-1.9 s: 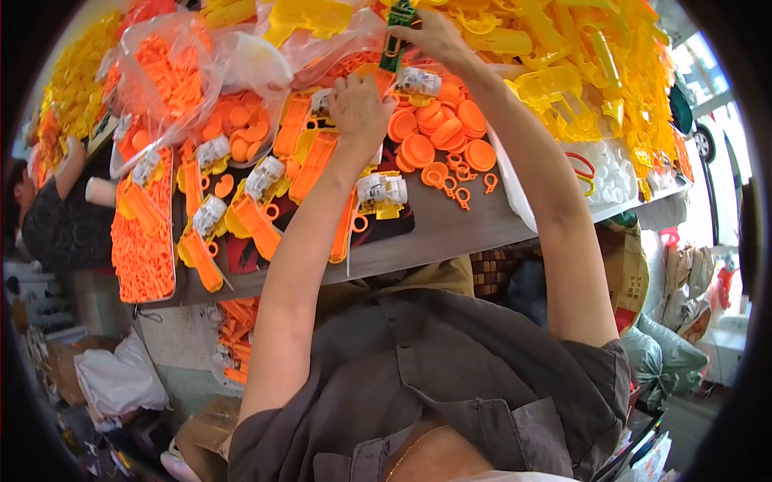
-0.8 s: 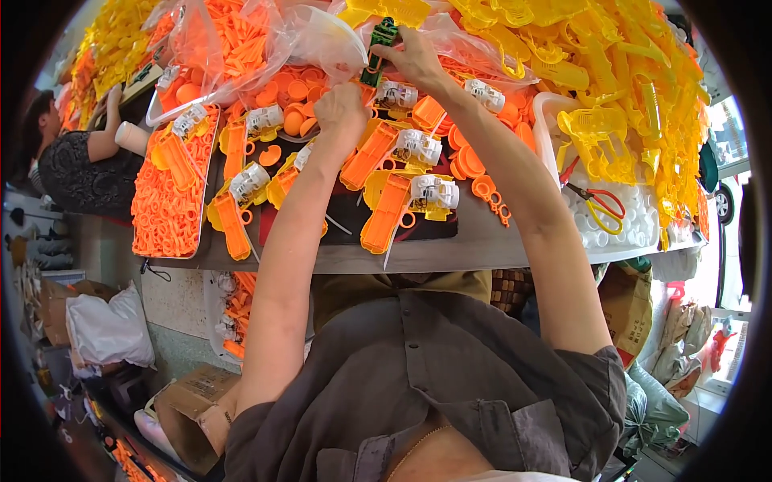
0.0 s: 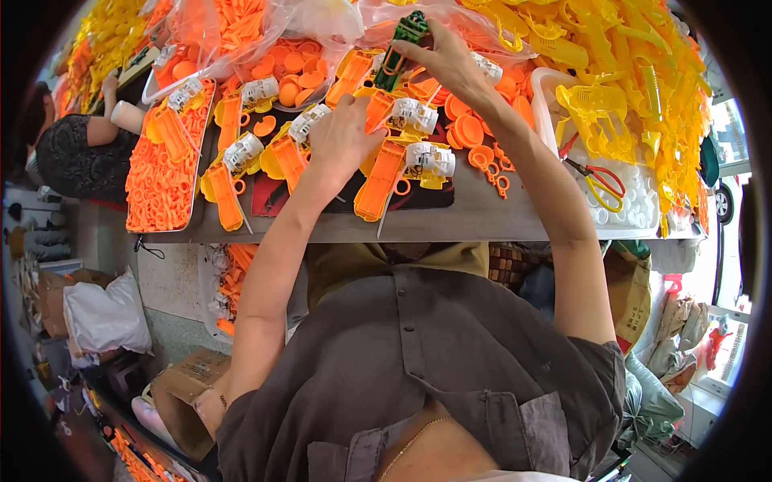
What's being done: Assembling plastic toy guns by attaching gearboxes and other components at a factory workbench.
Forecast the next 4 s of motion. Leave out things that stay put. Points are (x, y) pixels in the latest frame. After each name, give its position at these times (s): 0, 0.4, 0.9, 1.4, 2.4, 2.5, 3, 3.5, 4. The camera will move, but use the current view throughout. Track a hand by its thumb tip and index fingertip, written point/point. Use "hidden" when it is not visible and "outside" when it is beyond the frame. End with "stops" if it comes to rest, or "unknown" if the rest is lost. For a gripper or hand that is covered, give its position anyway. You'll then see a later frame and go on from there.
green battery holder: (402, 51) (396, 61) (397, 61) (424, 95) (404, 104) (404, 104) (361, 85) (284, 105) (281, 107)
orange and yellow toy gun assembly: (396, 170) (396, 170) (396, 170) (401, 160) (400, 162) (399, 162) (396, 188) stops
orange and yellow toy gun assembly: (381, 113) (385, 113) (388, 113) (367, 131) stops
left hand: (380, 130)/(364, 100) (378, 128)/(363, 103) (377, 128)/(362, 104) (399, 184)/(375, 149) (391, 180)/(370, 158) (390, 180)/(369, 159) (302, 185)/(270, 159) (307, 178)/(278, 163) (306, 176)/(280, 169)
right hand: (394, 42)/(405, 37) (388, 58)/(404, 51) (389, 56)/(404, 49) (422, 87)/(427, 77) (399, 101)/(410, 89) (399, 101)/(409, 89) (361, 80)/(357, 61) (273, 103)/(290, 92) (271, 106)/(287, 95)

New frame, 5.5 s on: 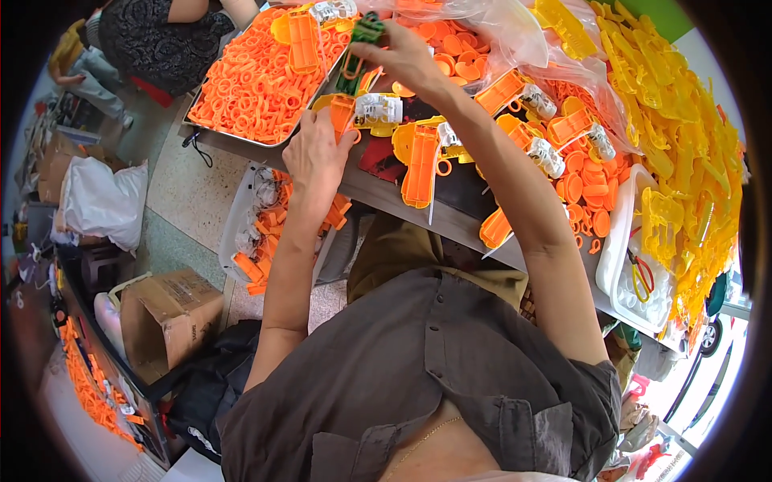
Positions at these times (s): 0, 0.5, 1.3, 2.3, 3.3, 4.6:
green battery holder: (359, 53) (417, 11) (390, 11) (449, 13) (487, 38) (468, 43)
orange and yellow toy gun assembly: (306, 31) (306, 31) (306, 31) (294, 32) (437, 78) (439, 86)
left hand: (350, 132)/(326, 116) (385, 70)/(365, 60) (383, 70)/(368, 59) (271, 31)/(264, 34) (420, 72)/(408, 52) (420, 95)/(412, 72)
right hand: (356, 44)/(368, 41) (411, 2)/(420, 2) (381, 8)/(391, 4) (445, 9)/(450, 1) (478, 30)/(480, 27) (459, 35)/(470, 37)

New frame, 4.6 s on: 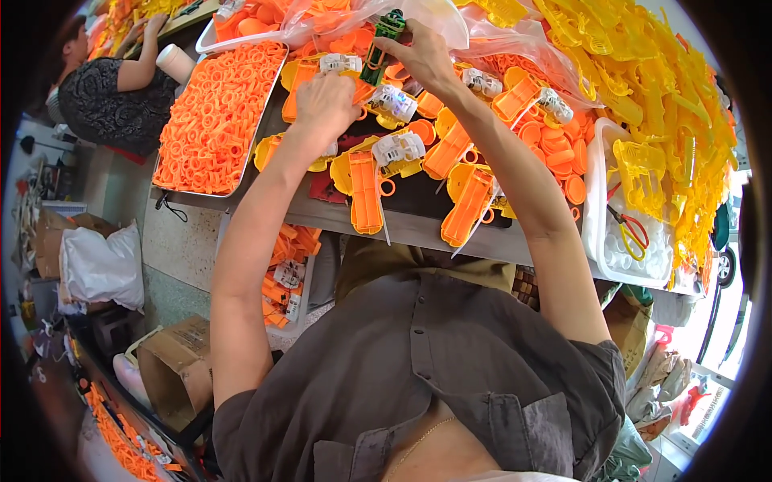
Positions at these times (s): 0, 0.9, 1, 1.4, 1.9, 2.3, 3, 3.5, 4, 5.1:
green battery holder: (382, 46) (190, 88) (194, 90) (195, 97) stops
orange and yellow toy gun assembly: (475, 195) (475, 195) (475, 195) (475, 195) (467, 186) (471, 181) (485, 182) (481, 183) (479, 182) (476, 172)
small white plastic cap: hidden hidden hidden hidden hidden (594, 202) (519, 222) (512, 232) (498, 235) (506, 209)
left hand: (355, 109)/(343, 89) (184, 96)/(173, 84) (196, 100)/(188, 85) (308, 144)/(317, 126) (427, 247)/(452, 241) (452, 240)/(461, 237) (495, 215)/(502, 212) (490, 238)/(503, 223) (481, 230)/(499, 216) (489, 210)/(505, 204)
right hand: (375, 40)/(390, 37) (495, 162)/(488, 149) (579, 197)/(576, 187) (605, 255)/(609, 251) (600, 243)/(603, 241) (599, 205)/(586, 193) (526, 223)/(509, 200) (509, 230)/(507, 209) (490, 239)/(498, 234) (498, 189)/(498, 163)

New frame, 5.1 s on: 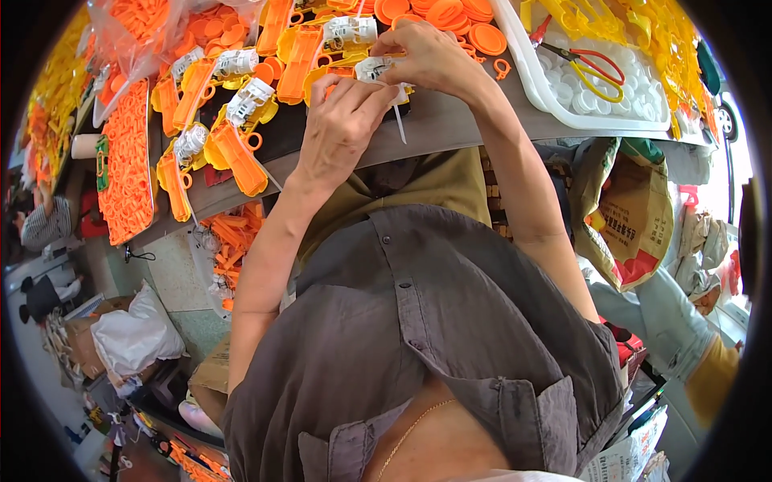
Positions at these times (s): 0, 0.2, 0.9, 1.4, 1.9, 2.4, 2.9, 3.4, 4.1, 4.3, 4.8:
orange and yellow toy gun assembly: (352, 75) (356, 77) (347, 75) (348, 83) (433, 79) (454, 69) stops
small white plastic cap: (397, 95) (399, 96) (386, 95) (384, 100) (475, 100) (497, 87) stops
small white plastic cap: hidden hidden hidden hidden hidden (572, 65) (312, 115) (312, 113) (317, 120) (316, 121) (297, 143)
left hand: (381, 106)/(392, 90) (379, 107)/(398, 91) (365, 108)/(377, 90) (355, 126)/(373, 94) (432, 123)/(450, 93) (308, 175)/(319, 146) (275, 194)/(272, 193) (282, 132)/(273, 116) (298, 132)/(291, 126) (301, 132)/(294, 126) (305, 153)/(288, 135)
right hand: (389, 80)/(379, 54) (392, 80)/(381, 55) (377, 82)/(374, 57) (374, 86)/(373, 58) (554, 97)/(554, 89) (580, 75)/(572, 67) (328, 101)/(305, 103) (324, 103)/(306, 98) (320, 85)/(316, 127) (315, 87)/(314, 129) (291, 131)/(304, 138)

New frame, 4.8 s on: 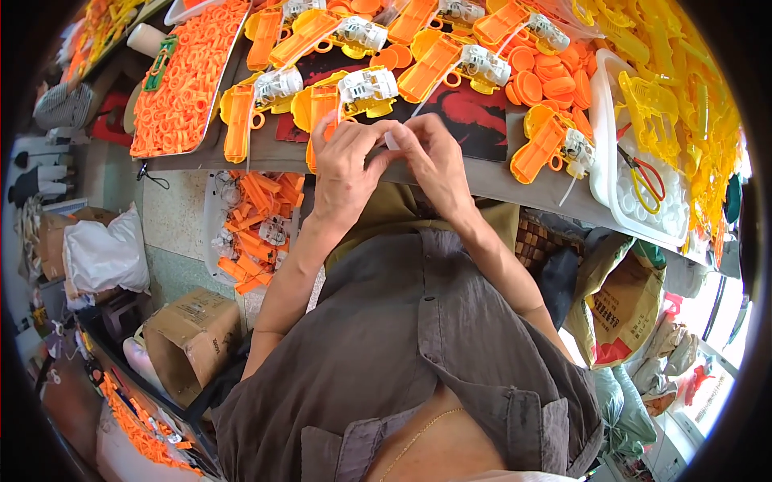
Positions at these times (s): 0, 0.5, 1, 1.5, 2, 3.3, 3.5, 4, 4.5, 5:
small white plastic cap: (393, 140) (385, 143) (358, 128) (375, 135) (358, 144) (377, 111) (381, 112) (380, 110) (372, 112) (371, 113)
left hand: (395, 152)/(392, 129) (387, 148)/(390, 119) (359, 139)/(356, 113) (380, 147)/(374, 119) (354, 149)/(352, 124) (359, 124)/(384, 111) (369, 120)/(386, 107) (353, 121)/(377, 107) (343, 128)/(355, 109) (341, 152)/(352, 118)
right hand: (395, 126)/(397, 138) (390, 142)/(395, 133) (385, 89)/(384, 61) (374, 97)/(365, 79) (359, 85)/(361, 65) (363, 88)/(359, 72) (363, 87)/(357, 69) (358, 89)/(357, 69) (356, 95)/(357, 73) (372, 84)/(370, 59)

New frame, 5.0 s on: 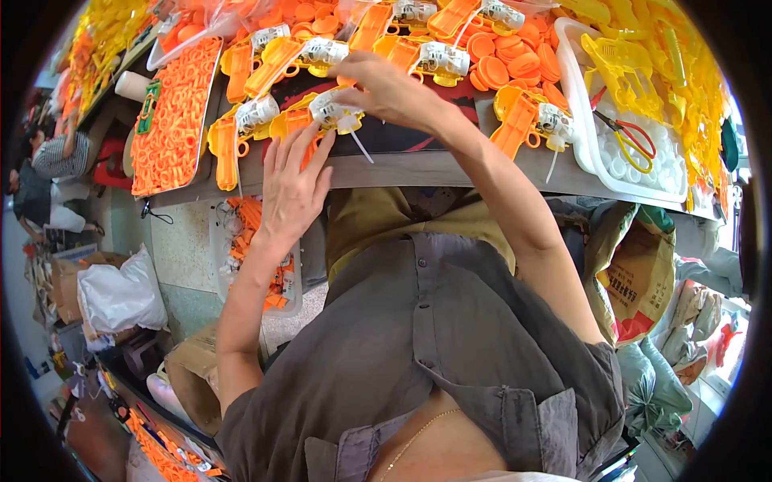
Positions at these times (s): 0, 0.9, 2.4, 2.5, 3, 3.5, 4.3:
orange and yellow toy gun assembly: (410, 57) (429, 81) (421, 80) (421, 80) (420, 83) (418, 83) (415, 88)
small white plastic cap: (347, 123) (353, 102) stops
small white plastic cap: hidden hidden (454, 107) (452, 109) (451, 110) (437, 121) (428, 120)
left hand: (327, 165)/(332, 130) (405, 147)/(416, 139) (434, 112)/(432, 102) (435, 114)/(432, 104) (442, 136)/(441, 114) (437, 132)/(444, 104) (419, 132)/(426, 112)
right hand: (348, 96)/(343, 72) (556, 118)/(561, 104) (477, 100)/(449, 93) (475, 102)/(447, 94) (461, 111)/(455, 100) (441, 125)/(448, 115) (442, 86)/(445, 64)

